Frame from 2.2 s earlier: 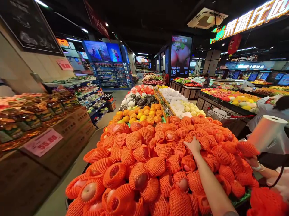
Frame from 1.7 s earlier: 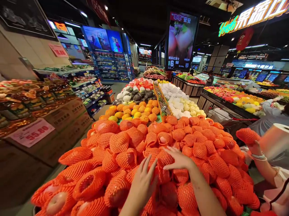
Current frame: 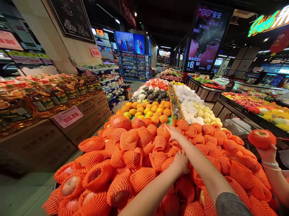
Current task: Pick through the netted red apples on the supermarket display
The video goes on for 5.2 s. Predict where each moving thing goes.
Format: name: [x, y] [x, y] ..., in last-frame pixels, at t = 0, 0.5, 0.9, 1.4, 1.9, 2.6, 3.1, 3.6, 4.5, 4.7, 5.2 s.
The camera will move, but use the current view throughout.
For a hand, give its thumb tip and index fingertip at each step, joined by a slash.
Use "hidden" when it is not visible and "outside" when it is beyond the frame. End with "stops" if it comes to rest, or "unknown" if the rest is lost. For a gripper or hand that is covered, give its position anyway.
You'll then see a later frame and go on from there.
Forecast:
red apple in orange foam net: hidden [184, 157] [184, 157] [184, 157] [184, 157] [184, 157] [184, 157] [184, 157] [186, 157] [186, 161] [185, 164]
red apple in orange foam net: hidden [163, 130] [163, 127] [160, 120] [164, 128] [161, 127] stops
left hand: [187, 172]/[190, 155] [163, 132]/[162, 126] [165, 131]/[161, 123] [160, 128]/[161, 116] [167, 133]/[165, 127] [163, 139]/[168, 134] [163, 144]/[168, 142] [169, 140]/[168, 140] [177, 151]/[179, 139] [176, 147]/[175, 133] [180, 150]/[181, 137]
right hand: [168, 137]/[166, 127] [180, 126]/[181, 124] [173, 145]/[177, 137] [172, 146]/[176, 139] [175, 146]/[180, 138] [172, 147]/[177, 139] [175, 142]/[181, 140] [197, 143]/[199, 143] [186, 155]/[189, 147] [180, 179]/[180, 155] [186, 176]/[180, 155]

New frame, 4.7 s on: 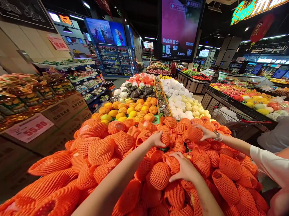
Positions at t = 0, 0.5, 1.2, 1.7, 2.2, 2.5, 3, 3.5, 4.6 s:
red apple in orange foam net: [174, 163] [173, 166] [183, 146] [179, 153] stops
red apple in orange foam net: hidden hidden hidden hidden [213, 173] [202, 176] [214, 198] outside outside
left hand: [164, 147]/[163, 131] [168, 150]/[169, 135] [161, 162]/[160, 146] [157, 156]/[160, 147] [167, 178]/[170, 171] [167, 178]/[172, 170] outside outside outside
right hand: [168, 184]/[167, 156] [175, 179]/[168, 156] [182, 155]/[182, 137] unknown

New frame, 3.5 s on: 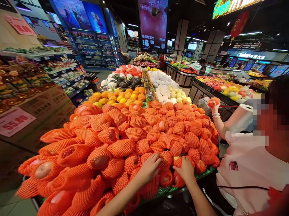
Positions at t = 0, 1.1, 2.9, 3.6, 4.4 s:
loose orange foam net sleeve: hidden hidden [45, 200] [30, 213] outside
left hand: [155, 168]/[162, 162] [174, 171]/[174, 159] [48, 212]/[33, 195] unknown

